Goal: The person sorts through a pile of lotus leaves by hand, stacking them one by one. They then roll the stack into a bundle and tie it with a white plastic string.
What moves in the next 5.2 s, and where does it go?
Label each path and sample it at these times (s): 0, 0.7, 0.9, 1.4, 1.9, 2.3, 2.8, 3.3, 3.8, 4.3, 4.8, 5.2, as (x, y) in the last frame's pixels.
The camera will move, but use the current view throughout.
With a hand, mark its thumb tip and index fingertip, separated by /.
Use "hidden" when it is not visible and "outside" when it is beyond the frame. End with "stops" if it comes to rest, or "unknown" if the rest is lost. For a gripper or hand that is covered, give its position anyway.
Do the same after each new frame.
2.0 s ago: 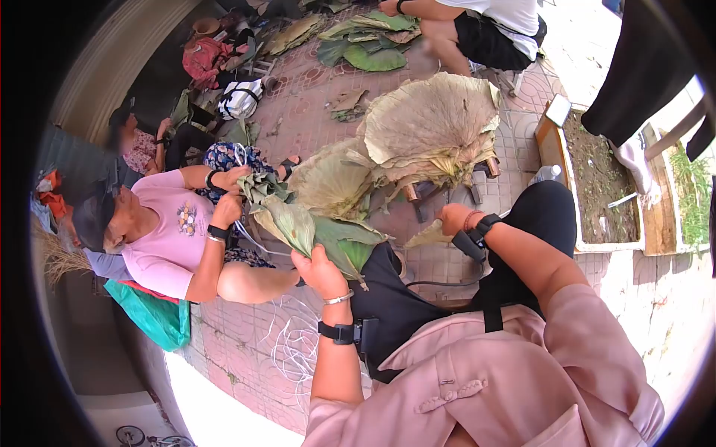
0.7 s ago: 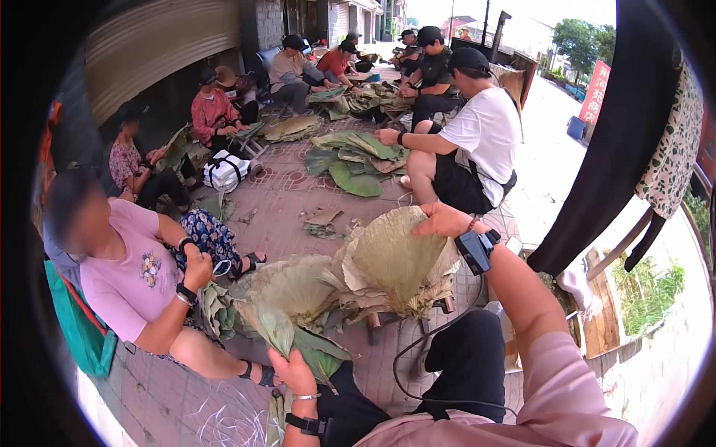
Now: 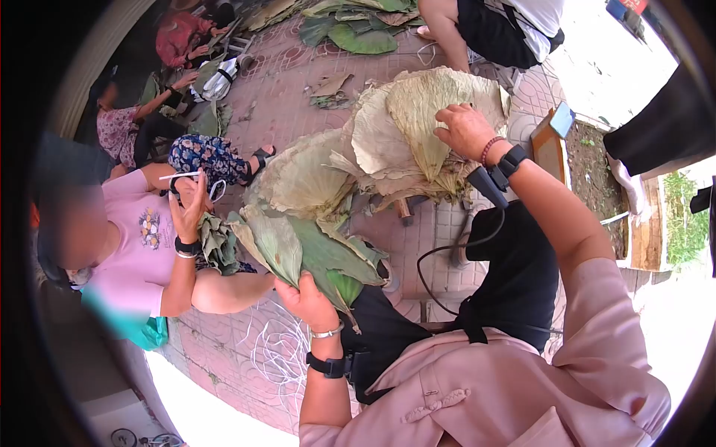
dried tan lotus leaf: (431, 117) (454, 108) (452, 107) (451, 106) (448, 103) (449, 103) (450, 102) (486, 104) (468, 115) (475, 111) (479, 111) (481, 111)
bunch of folded green lotus leaves: (308, 253) (314, 250) (314, 250) (315, 251) (315, 248) (316, 249) (345, 247) (433, 124) (415, 122) stops
left hand: (305, 274)/(293, 262) (309, 272)/(297, 258) (311, 272)/(298, 257) (310, 273)/(297, 260) (312, 271)/(299, 257) (312, 271)/(299, 259) (335, 269)/(316, 242) (411, 145)/(420, 138) (404, 153)/(411, 153) (404, 152)/(411, 153) unknown
right hand: (438, 134)/(441, 121) (455, 162)/(452, 154) (462, 166)/(456, 159) (459, 161)/(455, 157) (451, 151)/(445, 140) (450, 150)/(445, 141) (451, 152)/(445, 143) (456, 153)/(452, 143) (502, 115)/(500, 119) (497, 112)/(500, 115) (500, 106)/(499, 99) (508, 107)/(509, 104)

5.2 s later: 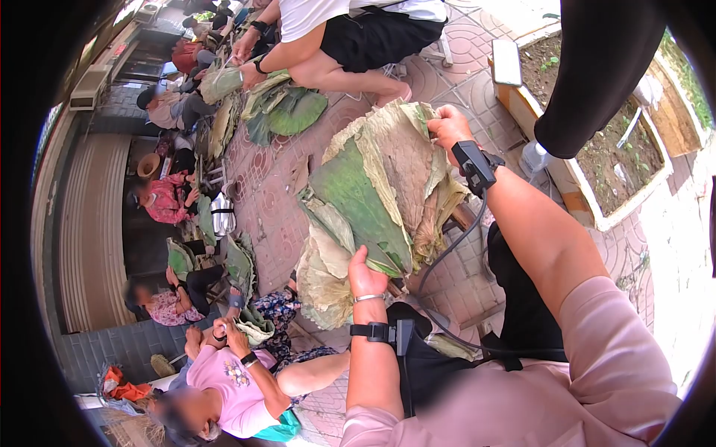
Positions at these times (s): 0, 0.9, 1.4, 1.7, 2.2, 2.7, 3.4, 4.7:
bunch of folded green lotus leaves: (356, 206) (357, 206) (358, 206) (357, 209) (355, 215) (335, 228) (319, 224) (302, 265)
right hand: (425, 123)/(426, 116) (449, 118)/(456, 114) (412, 160)/(417, 143) (412, 160)/(422, 145) (432, 108)/(437, 97) (362, 269)/(363, 246) (343, 245)/(340, 234) (412, 160)/(412, 156)

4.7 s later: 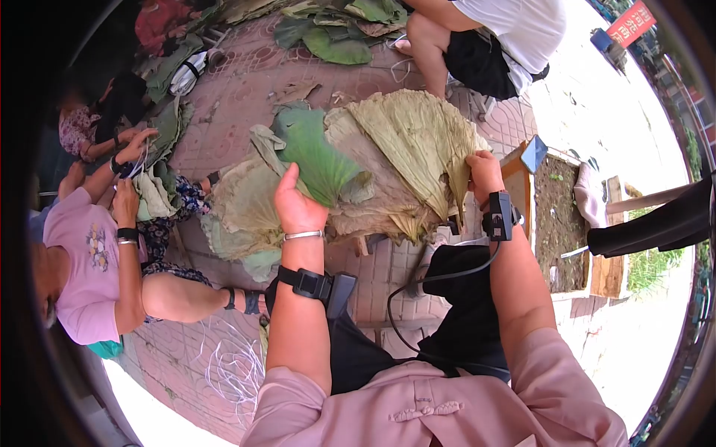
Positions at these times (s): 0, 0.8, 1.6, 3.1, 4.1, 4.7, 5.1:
bunch of folded green lotus leaves: (308, 159) (294, 156) (276, 153) (276, 160) (285, 161) (280, 161) (253, 177)
large wrinkled tan-green lotus leaf: (420, 143) (417, 138) (406, 137) (400, 139) (420, 132) (418, 129) (400, 142)
left hand: (293, 162)/(306, 149) (281, 162)/(295, 147) (265, 165)/(278, 148) (263, 169)/(277, 152) (271, 167)/(285, 153) (264, 169)/(279, 153) (240, 186)/(251, 169)
right hand: (467, 156)/(465, 154) (416, 184)/(418, 182) (376, 187)/(381, 183) (370, 185)/(375, 180) (401, 164)/(410, 163) (400, 158)/(400, 158) (363, 187)/(361, 183)

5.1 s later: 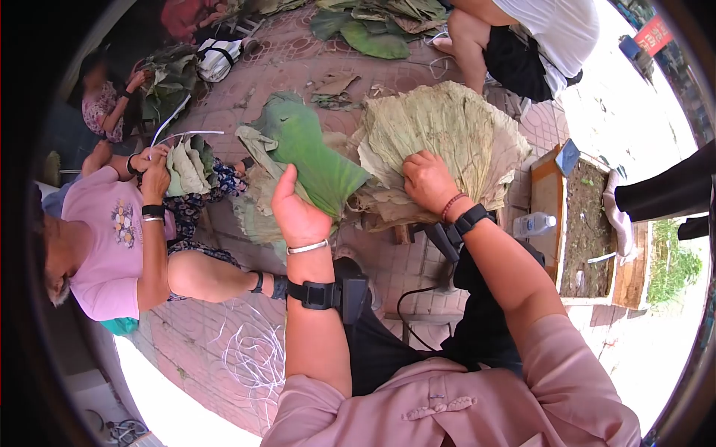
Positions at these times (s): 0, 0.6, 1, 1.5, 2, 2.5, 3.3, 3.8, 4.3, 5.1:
bunch of folded green lotus leaves: (304, 156) (303, 151) (339, 151) (405, 127) (409, 144) (358, 150) (411, 121) (397, 140) stops
large wrinkled tan-green lotus leaf: (442, 136) (441, 137) (465, 93) stops
pale green lotus leaf: hidden hidden hidden hidden (442, 147) (456, 129) (472, 143) (469, 148) (472, 147) (464, 146)
left hand: (290, 164)/(302, 149) (290, 163)/(305, 144) (328, 151)/(340, 137) (423, 179)/(421, 160) (397, 161)/(408, 157) (341, 158)/(358, 153) (397, 150)/(415, 143) (384, 155)/(396, 149) stops
right hand: (410, 176)/(408, 172) (416, 170)/(405, 158) (421, 165)/(422, 160) (413, 164)/(421, 162) (437, 145)/(438, 135) (491, 135)/(502, 103) (499, 148)/(504, 145) (510, 151)/(509, 149) (529, 148)/(531, 142) (519, 153)/(518, 147)

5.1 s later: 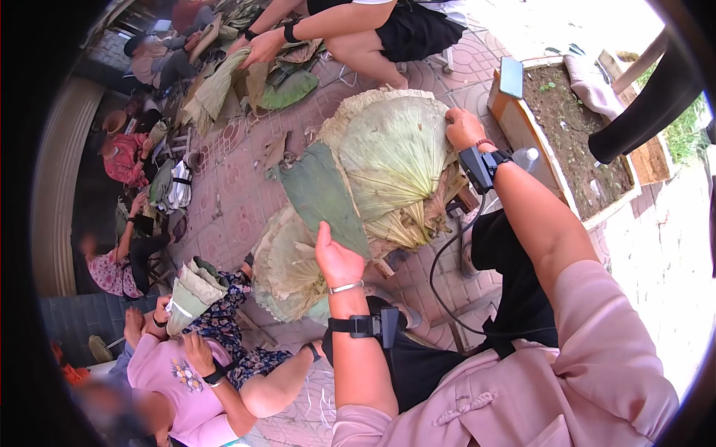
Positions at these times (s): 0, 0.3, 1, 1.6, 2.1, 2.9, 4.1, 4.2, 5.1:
bunch of folded green lotus leaves: (323, 197) (323, 197) (321, 200) (311, 194) (323, 194) (323, 211) stops
pale green lotus leaf: (394, 151) (393, 149) (389, 148) (379, 141) stops
left hand: (319, 223)/(330, 206) (319, 222)/(330, 206) (317, 225)/(329, 210) (341, 222)/(336, 209) (295, 229)/(312, 208) (317, 229)/(304, 213) (312, 228)/(303, 214) (307, 229)/(302, 215) (297, 232)/(294, 222)
right hand: (451, 118)/(447, 112) (452, 116)/(455, 116) (397, 168)/(399, 135) (343, 228)/(344, 197) (356, 200)/(343, 195) (352, 203)/(343, 191) (353, 207)/(344, 197) (354, 207)/(344, 196) (357, 204)/(349, 194)

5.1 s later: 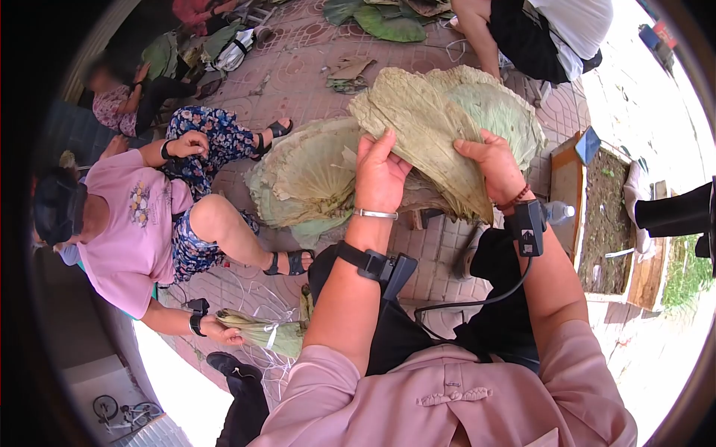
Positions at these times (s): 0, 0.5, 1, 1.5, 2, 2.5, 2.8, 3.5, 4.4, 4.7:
bunch of folded green lotus leaves: (423, 132) (425, 133) (435, 127) (428, 122) (429, 122) (427, 117) (429, 120) (430, 116) (358, 160) (367, 128)
left hand: (390, 129)/(389, 120) (397, 127)/(404, 124) (423, 142)/(426, 132) (418, 140)/(419, 128) (421, 141)/(416, 123) (421, 136)/(417, 122) (419, 137)/(411, 122) (400, 122)/(400, 114) (356, 129)/(381, 108) (369, 125)/(390, 109)
right hand: (458, 143)/(453, 131) (457, 141)/(452, 130) (465, 135)/(460, 122) (461, 134)/(455, 121) (463, 132)/(455, 121) (462, 131)/(455, 120) (461, 132)/(454, 122) (462, 133)/(455, 124) (416, 215)/(399, 194) (436, 178)/(425, 161)

